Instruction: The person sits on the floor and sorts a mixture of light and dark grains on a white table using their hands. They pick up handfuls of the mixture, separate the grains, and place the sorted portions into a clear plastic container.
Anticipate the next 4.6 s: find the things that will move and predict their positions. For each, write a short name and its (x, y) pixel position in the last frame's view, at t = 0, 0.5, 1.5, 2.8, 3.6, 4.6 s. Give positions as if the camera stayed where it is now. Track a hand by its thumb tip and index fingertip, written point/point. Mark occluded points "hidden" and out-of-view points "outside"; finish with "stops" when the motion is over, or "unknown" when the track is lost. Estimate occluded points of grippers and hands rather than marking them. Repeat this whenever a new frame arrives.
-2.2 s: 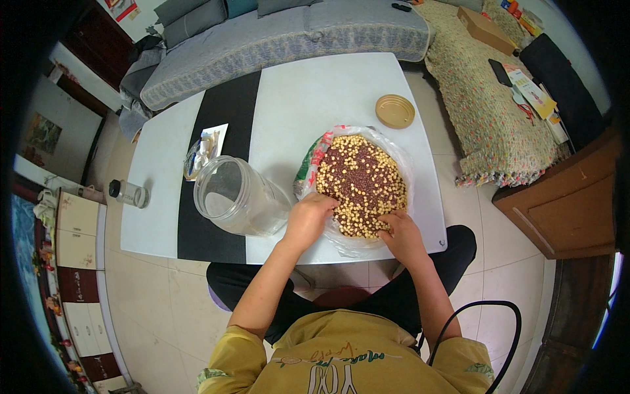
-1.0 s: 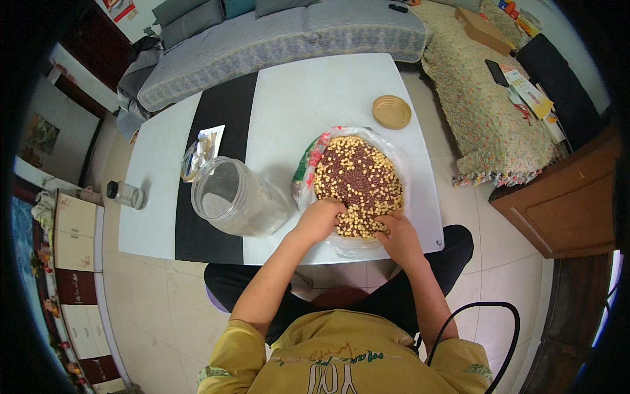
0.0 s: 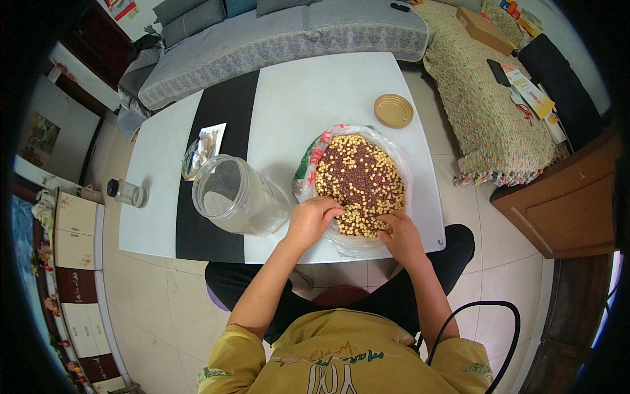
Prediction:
left hand: (338, 216)/(338, 205) (339, 220)/(345, 212) (310, 210)/(311, 205) (340, 215)/(345, 209) (342, 215)/(336, 216) (300, 342)/(305, 344)

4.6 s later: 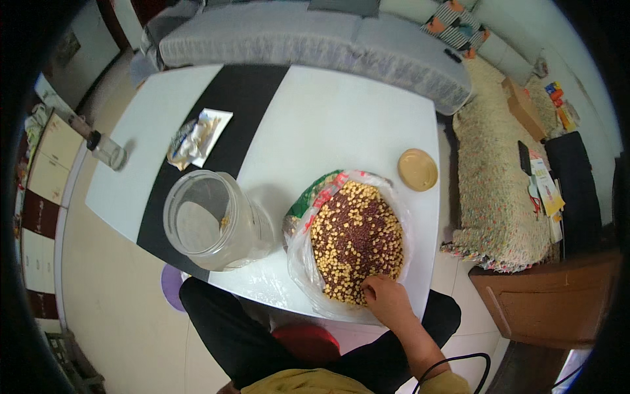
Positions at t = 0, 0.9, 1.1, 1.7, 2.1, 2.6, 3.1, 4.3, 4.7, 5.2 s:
left hand: (245, 358)/(249, 361) (285, 365)/(286, 361) (231, 363)/(231, 359) (338, 271)/(330, 250) (332, 268)/(335, 253) (331, 273)/(331, 259) (335, 275)/(335, 267) (339, 272)/(341, 262) (337, 266)/(339, 260) (337, 265)/(338, 258)
right hand: (367, 290)/(365, 287) (368, 265)/(360, 255) (366, 264)/(361, 248) (369, 269)/(370, 246) (370, 261)/(367, 252) (375, 264)/(371, 251) (376, 266)/(373, 253) stops

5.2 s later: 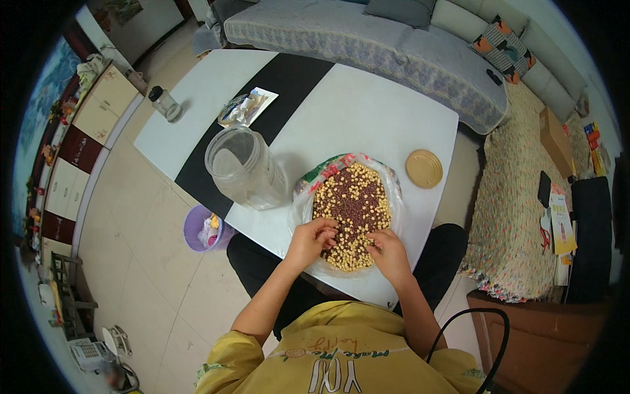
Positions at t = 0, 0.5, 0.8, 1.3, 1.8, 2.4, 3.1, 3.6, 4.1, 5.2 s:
small bean: (335, 230) (252, 155) hidden hidden hidden hidden hidden hidden hidden hidden
left hand: (333, 232)/(336, 228) (243, 165)/(247, 158) (243, 166)/(241, 153) (331, 247)/(334, 237) (334, 245)/(333, 239) (324, 247)/(327, 243) (328, 248)/(328, 243) (331, 247)/(331, 242) (330, 248)/(330, 244) (353, 241)/(351, 237)
right hand: (368, 248)/(368, 237) (368, 246)/(368, 236) (368, 246)/(368, 237) (368, 246)/(368, 237) (365, 244)/(364, 232) (365, 238)/(363, 231) (361, 233)/(361, 230) (358, 247)/(356, 239) (356, 245)/(356, 241) (359, 238)/(353, 244)

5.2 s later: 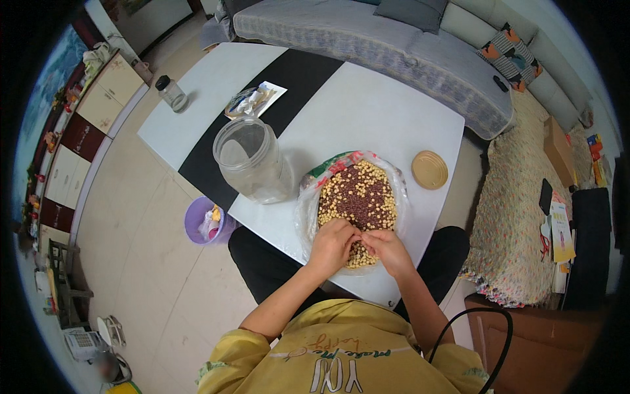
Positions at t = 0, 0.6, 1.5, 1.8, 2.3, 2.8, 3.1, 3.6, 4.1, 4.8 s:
small bean: (360, 234) (180, 211) hidden hidden hidden hidden hidden hidden hidden hidden
left hand: (357, 238)/(356, 234) (176, 214)/(176, 208) (339, 244)/(342, 235) (333, 235)/(336, 226) (347, 243)/(348, 234) (335, 229)/(348, 220) (336, 230)/(350, 219) (331, 229)/(334, 227) (331, 230)/(330, 228) (337, 224)/(343, 217)
right hand: (363, 235)/(357, 242) (374, 233)/(374, 224) (370, 241)/(372, 229) (378, 235)/(378, 227) (374, 238)/(376, 224) (374, 237)/(374, 226) stops

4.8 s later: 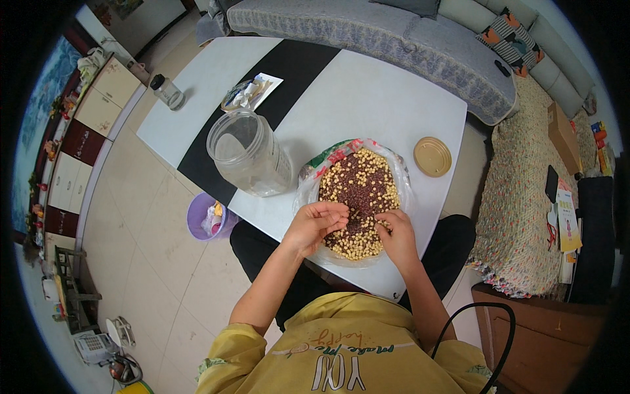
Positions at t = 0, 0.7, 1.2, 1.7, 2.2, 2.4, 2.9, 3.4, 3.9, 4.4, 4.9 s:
pinch of beans: (342, 217) (184, 200) hidden hidden hidden hidden hidden hidden hidden hidden hidden
small bean: hidden hidden hidden hidden hidden hidden hidden hidden (361, 225) (360, 221) (234, 205)
left hand: (338, 215)/(344, 208) (181, 199)/(178, 202) (291, 228)/(295, 220) (340, 223)/(339, 213) (323, 210)/(329, 198) (319, 217)/(323, 205) (339, 234)/(343, 228) (351, 231)/(354, 220) (357, 228)/(358, 223) (356, 223)/(354, 220) (231, 205)/(233, 206)

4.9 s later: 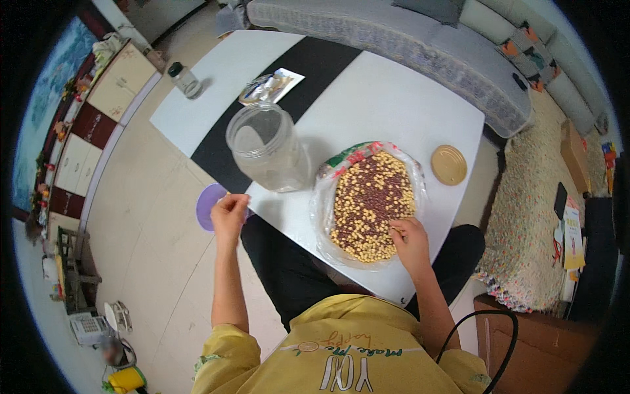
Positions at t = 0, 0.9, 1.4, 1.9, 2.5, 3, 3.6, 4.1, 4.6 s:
left hand: (245, 198)/(247, 199) (341, 245)/(348, 233) (350, 250)/(352, 245) (349, 229)/(350, 225) (341, 244)/(344, 219) (352, 233)/(359, 215) (347, 237)/(350, 223) (349, 230)/(351, 220) (357, 238)/(356, 228)

